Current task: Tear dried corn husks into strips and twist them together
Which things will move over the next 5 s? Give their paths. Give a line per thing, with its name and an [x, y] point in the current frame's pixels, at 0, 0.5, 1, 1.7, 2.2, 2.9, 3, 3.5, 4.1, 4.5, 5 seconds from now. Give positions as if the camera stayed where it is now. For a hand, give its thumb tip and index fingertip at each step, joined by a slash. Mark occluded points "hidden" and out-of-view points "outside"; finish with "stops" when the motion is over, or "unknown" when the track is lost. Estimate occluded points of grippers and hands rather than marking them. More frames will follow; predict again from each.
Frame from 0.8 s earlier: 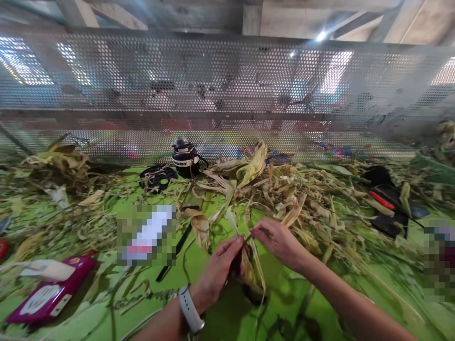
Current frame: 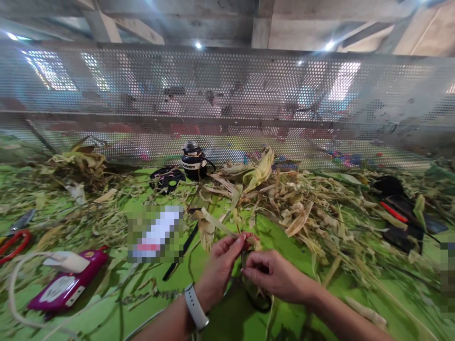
twisted corn husk strips: [245, 243] [244, 244] [259, 261] [261, 260] [258, 256] [244, 244] [243, 244] [246, 241] [244, 245] [250, 241] [251, 242]
left hand: [247, 238]/[250, 237] [248, 238]/[250, 241] [264, 260]/[263, 268] [264, 263]/[264, 279] [259, 255]/[261, 261] [247, 237]/[246, 238] [245, 235]/[245, 238] [246, 236]/[250, 234] [247, 237]/[248, 235] [249, 239]/[248, 233] [253, 244]/[253, 244]
right hand: [243, 273]/[253, 283] [246, 260]/[260, 275] [260, 229]/[267, 258] [255, 242]/[254, 246] [260, 230]/[269, 254] [250, 249]/[261, 263] [251, 248]/[262, 263] [253, 241]/[251, 248] [250, 247]/[254, 261] [255, 236]/[254, 253] [255, 238]/[256, 243]

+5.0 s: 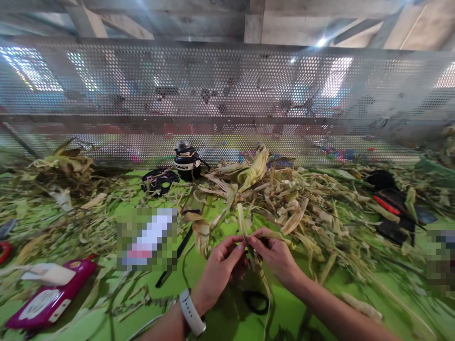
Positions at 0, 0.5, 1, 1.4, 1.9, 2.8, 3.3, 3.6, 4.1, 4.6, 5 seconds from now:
twisted corn husk strips: [246, 242] [250, 245] [254, 252] [232, 238] [241, 239] [237, 244] [245, 244] [244, 245] [240, 241] stops
left hand: [249, 244]/[248, 244] [249, 250]/[252, 262] [253, 256]/[255, 263] [231, 231]/[232, 228] [240, 239]/[243, 235] [242, 242]/[243, 243] [245, 253]/[252, 244] [243, 248]/[243, 242] [242, 240]/[237, 234] [243, 241]/[242, 237] [238, 238]/[240, 237]
right hand: [251, 238]/[251, 243] [251, 240]/[253, 245] [252, 236]/[251, 242] [240, 258]/[242, 254] [250, 245]/[249, 247] [249, 264]/[238, 261] [252, 240]/[251, 246] [248, 242]/[252, 249] [245, 244]/[247, 250] [248, 257]/[243, 258] [249, 271]/[244, 272]

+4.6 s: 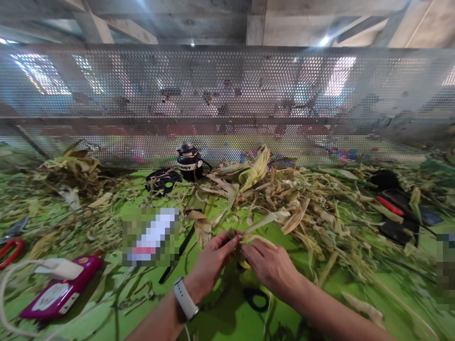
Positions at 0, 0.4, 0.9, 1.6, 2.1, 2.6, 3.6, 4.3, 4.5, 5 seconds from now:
twisted corn husk strips: [241, 240] [240, 242] [251, 250] [246, 244] [248, 251] [248, 247] [245, 245] [248, 246] [244, 247] [246, 251]
left hand: [244, 240]/[243, 236] [238, 236]/[241, 236] [251, 253]/[250, 253] [244, 244]/[240, 246] [250, 252]/[239, 250] [246, 248]/[239, 245] [244, 245]/[244, 241] [250, 247]/[249, 246] [248, 245]/[245, 236] [248, 247]/[247, 238]
right hand: [249, 255]/[244, 256] [249, 269]/[245, 270] [265, 235]/[261, 232] [264, 246]/[253, 244] [253, 244]/[258, 255] [254, 242]/[261, 254] [253, 237]/[256, 244] [253, 236]/[254, 237] [250, 243]/[249, 236] [254, 254]/[249, 250]

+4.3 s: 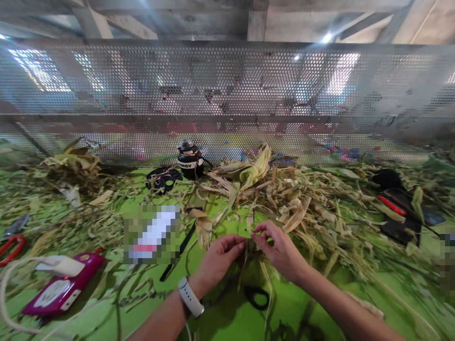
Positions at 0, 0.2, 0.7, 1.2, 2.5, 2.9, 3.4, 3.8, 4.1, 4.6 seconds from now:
twisted corn husk strips: [249, 244] [245, 245] [247, 250] [245, 250] [254, 260] [251, 252] [252, 255] [246, 245] [240, 233] [247, 236]
left hand: [251, 245]/[250, 245] [248, 243]/[246, 235] [249, 245]/[248, 237] [246, 242]/[246, 237] [263, 269]/[250, 284] [254, 252]/[245, 261] [255, 259]/[248, 268] [250, 247]/[246, 243] [240, 232]/[233, 237] [243, 237]/[245, 244]
right hand: [254, 235]/[255, 235] [251, 241]/[250, 235] [254, 252]/[249, 248] [250, 254]/[248, 250] [253, 249]/[253, 248] [254, 248]/[257, 245] [255, 237]/[260, 246] [254, 241]/[259, 248] [260, 233]/[267, 245] [256, 237]/[249, 244]

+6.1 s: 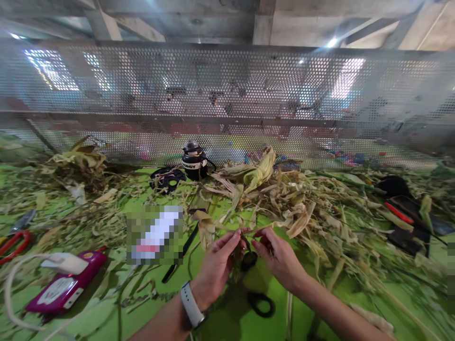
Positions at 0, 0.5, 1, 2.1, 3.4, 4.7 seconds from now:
twisted corn husk strips: [245, 235] [243, 242] [244, 239] [254, 245] [260, 261] [243, 244]
left hand: [241, 237]/[242, 234] [243, 238]/[242, 236] [246, 239]/[245, 238] [251, 247]/[250, 244] [263, 266]/[258, 278] [244, 238]/[246, 236]
right hand: [253, 243]/[255, 243] [258, 256]/[252, 260] [244, 262]/[252, 272] [263, 231]/[263, 262] [259, 239]/[252, 267] [242, 263]/[251, 274]

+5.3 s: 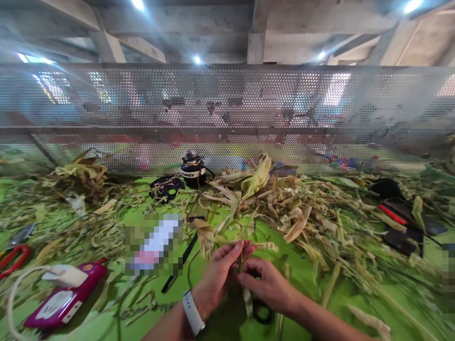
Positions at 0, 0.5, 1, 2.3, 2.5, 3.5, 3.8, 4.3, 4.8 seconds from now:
twisted corn husk strips: [242, 254] [240, 248] [239, 249] [250, 250] [248, 249] [246, 250] [251, 252] stops
left hand: [244, 246]/[244, 246] [240, 244]/[240, 240] [237, 244]/[234, 248] [252, 259]/[253, 245] [252, 257]/[250, 244] [247, 252]/[247, 246] [253, 262]/[257, 254] [249, 260]/[254, 249] [250, 260]/[252, 256]
right hand: [236, 277]/[246, 285] [240, 271]/[246, 278] [245, 267]/[247, 267] [253, 247]/[256, 253] [252, 248]/[255, 252] [257, 262]/[245, 258] [254, 248]/[253, 255] [255, 246]/[254, 252] [252, 248]/[253, 253]

